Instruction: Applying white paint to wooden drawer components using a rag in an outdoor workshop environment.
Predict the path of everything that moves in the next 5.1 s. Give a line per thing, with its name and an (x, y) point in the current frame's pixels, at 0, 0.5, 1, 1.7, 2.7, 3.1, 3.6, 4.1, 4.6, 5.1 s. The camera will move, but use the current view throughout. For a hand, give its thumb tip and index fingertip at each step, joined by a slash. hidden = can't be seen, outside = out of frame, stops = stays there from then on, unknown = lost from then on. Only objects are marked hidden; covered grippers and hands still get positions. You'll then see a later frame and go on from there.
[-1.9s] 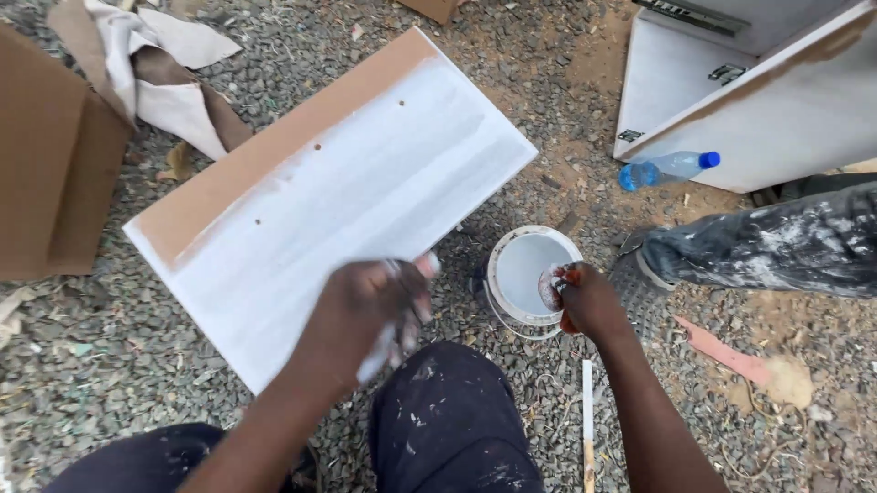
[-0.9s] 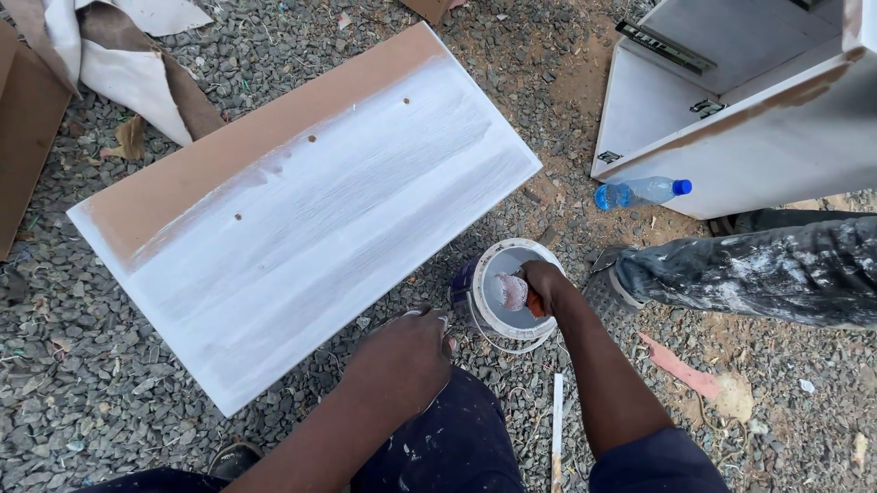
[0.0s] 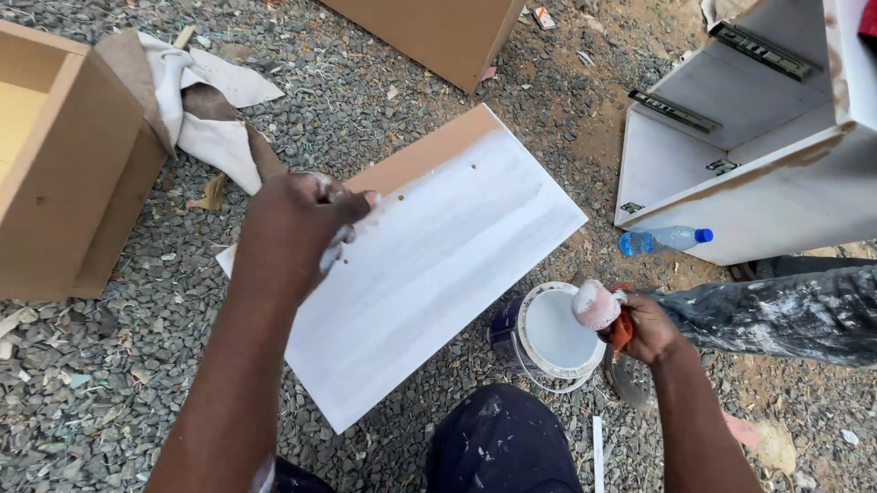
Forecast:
paint-soaked orange rag pad: (603, 312) (471, 182) (316, 261) (355, 213) (315, 185) (441, 143) (230, 257) (219, 251) (273, 241) (225, 226)
left hand: (365, 216)/(356, 221) (284, 207)/(273, 210) (298, 212)/(285, 213) (291, 214)/(288, 223) (283, 212)/(289, 214) (241, 203)/(247, 217) (189, 194)/(220, 239) (160, 186)/(225, 235) (145, 167)/(225, 217) (118, 158)/(187, 202)
right hand: (612, 302)/(599, 298) (471, 179)/(470, 160) (330, 259)/(342, 233) (363, 216)/(370, 205) (335, 189)/(339, 181) (433, 141)/(440, 136) (243, 259)/(243, 249) (232, 257)/(244, 248) (274, 261)/(286, 239) (236, 233)/(245, 220)

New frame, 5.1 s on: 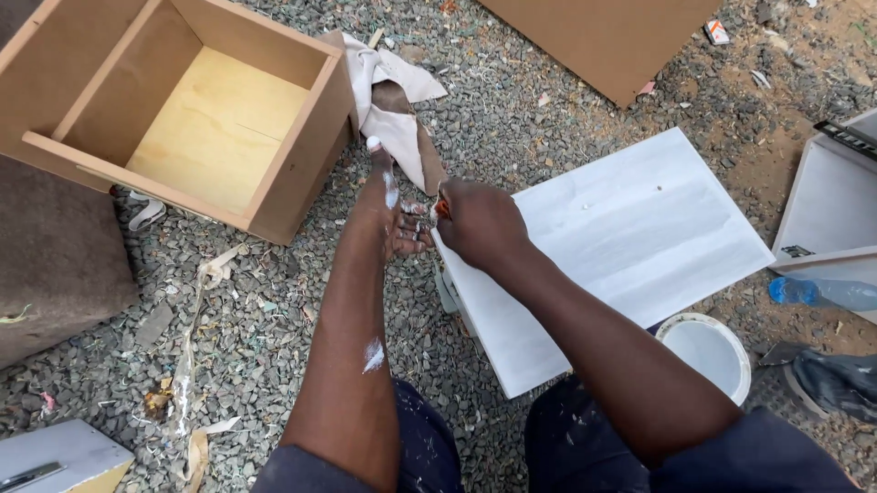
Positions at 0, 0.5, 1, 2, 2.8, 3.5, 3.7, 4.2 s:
paint-soaked orange rag pad: (441, 208) (619, 383) (695, 374) (679, 371) (687, 381) (651, 288) (530, 341) (490, 368)
left hand: (381, 142)/(403, 181) (427, 157)/(427, 202) (688, 430)/(678, 419) (634, 424)/(615, 419) (620, 431)/(599, 433) (550, 333)/(569, 318) (557, 342)/(569, 317) (562, 351)/(572, 331)
right hand: (450, 216)/(456, 205) (613, 392)/(644, 362) (703, 369)/(702, 365) (686, 352)/(680, 357) (689, 356)/(686, 368) (650, 301)/(658, 289) (545, 348)/(555, 331) (516, 367)/(511, 364)

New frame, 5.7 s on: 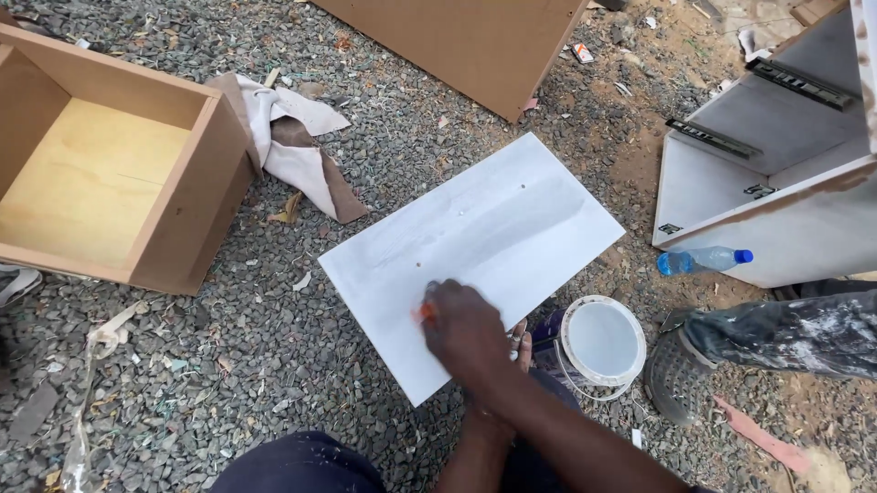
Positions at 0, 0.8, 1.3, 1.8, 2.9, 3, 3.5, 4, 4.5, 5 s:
paint-soaked orange rag pad: (426, 310) (351, 342) (638, 345) (590, 338) (609, 346) (619, 335) (524, 250) (389, 297) (503, 210) (583, 161)
left hand: (504, 360)/(496, 343) (481, 370)/(482, 359) (545, 359)/(556, 337) (536, 355)/(548, 341) (576, 354)/(579, 349) (593, 350)/(591, 344) (356, 208)/(358, 212) (381, 194)/(369, 209) (365, 199)/(344, 221) (350, 188)/(332, 225)
right hand: (412, 326)/(412, 317) (362, 358)/(362, 333) (646, 344)/(643, 334) (589, 349)/(594, 343) (608, 325)/(603, 337) (629, 318)/(610, 322) (531, 243)/(522, 225) (388, 305)/(392, 294) (492, 221)/(491, 215) (590, 155)/(596, 146)

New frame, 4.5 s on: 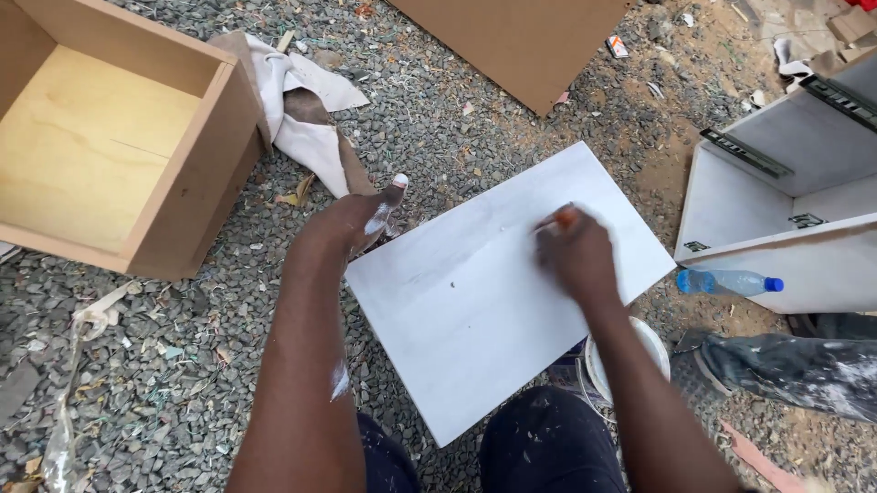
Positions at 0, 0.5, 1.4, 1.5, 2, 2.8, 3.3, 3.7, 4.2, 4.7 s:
paint-soaked orange rag pad: (555, 226) (646, 179) (406, 227) (327, 282) (619, 141) (342, 251) (403, 431) (555, 402) (640, 355) (634, 347)
left hand: (405, 198)/(374, 216) (394, 188)/(364, 222) (319, 167)/(356, 244) (306, 187)/(336, 239) (286, 175)/(340, 254) (266, 206)/(332, 260) (230, 187)/(312, 249) (283, 147)/(320, 219) (409, 180)/(397, 193) (434, 175)/(371, 134)
right hand: (541, 237)/(540, 229) (656, 173)/(663, 164) (405, 238)/(410, 227) (335, 295)/(332, 274) (624, 139)/(625, 133) (352, 270)/(345, 234) (415, 448)/(413, 418) (557, 404)/(551, 392) (646, 352)/(649, 348) (648, 360)/(654, 349)

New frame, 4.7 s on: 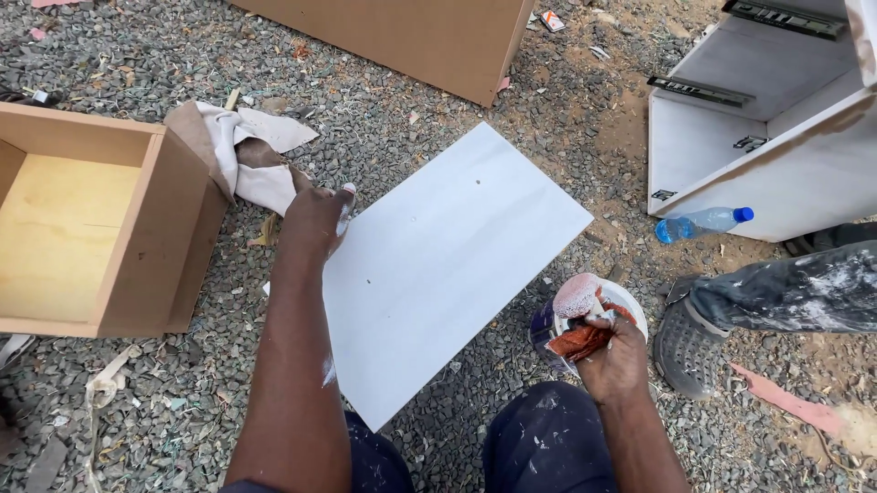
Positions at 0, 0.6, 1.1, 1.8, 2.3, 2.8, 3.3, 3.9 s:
paint-soaked orange rag pad: (581, 312) (608, 318) (618, 328) (593, 467) outside (623, 381) (622, 296) (618, 330)
left hand: (345, 197)/(283, 173) (505, 207)/(488, 234) (582, 262)/(566, 274) (517, 287)/(520, 293) (372, 443)/(407, 452) (475, 337)/(476, 430) (677, 269)/(655, 311) (650, 300)/(634, 338)
right hand: (595, 322)/(601, 309) (638, 317)/(629, 309) (646, 329)/(627, 316) (623, 468)/(609, 442) outside/(574, 483) (653, 370)/(640, 355) (618, 292)/(615, 292) (629, 314)/(624, 320)

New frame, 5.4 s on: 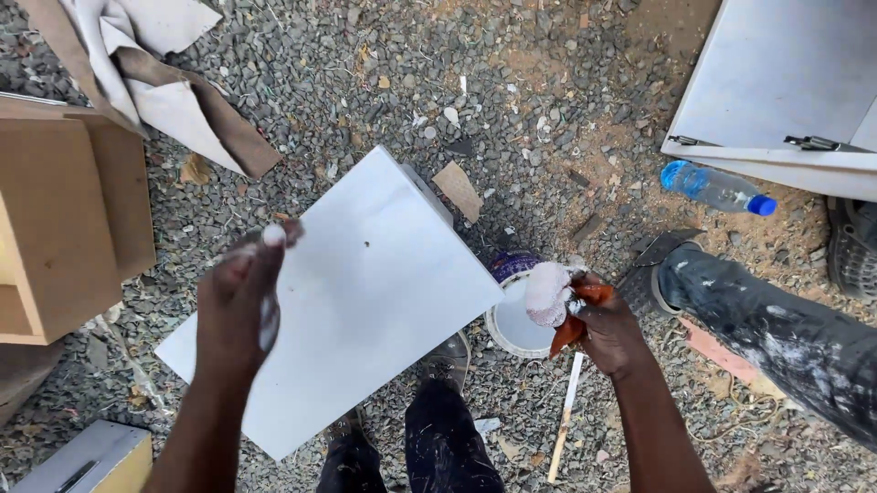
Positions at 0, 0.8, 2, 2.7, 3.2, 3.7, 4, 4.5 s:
paint-soaked orange rag pad: (556, 301) (389, 76) (494, 205) (461, 127) (394, 150) (139, 356) (113, 453) (429, 422)
left hand: (274, 242)/(300, 249) (276, 190)/(295, 233) (240, 260)/(262, 288) (173, 272)/(209, 274) (120, 363)/(199, 359) outside/(69, 355) outside/(19, 354) (130, 332)/(151, 342)
right hand: (572, 310)/(571, 286) (385, 66)/(383, 44) (501, 185)/(511, 183) (462, 103)/(477, 102) (392, 143)/(400, 130) (135, 372)/(139, 350) (91, 468)/(122, 443) (440, 430)/(449, 409)

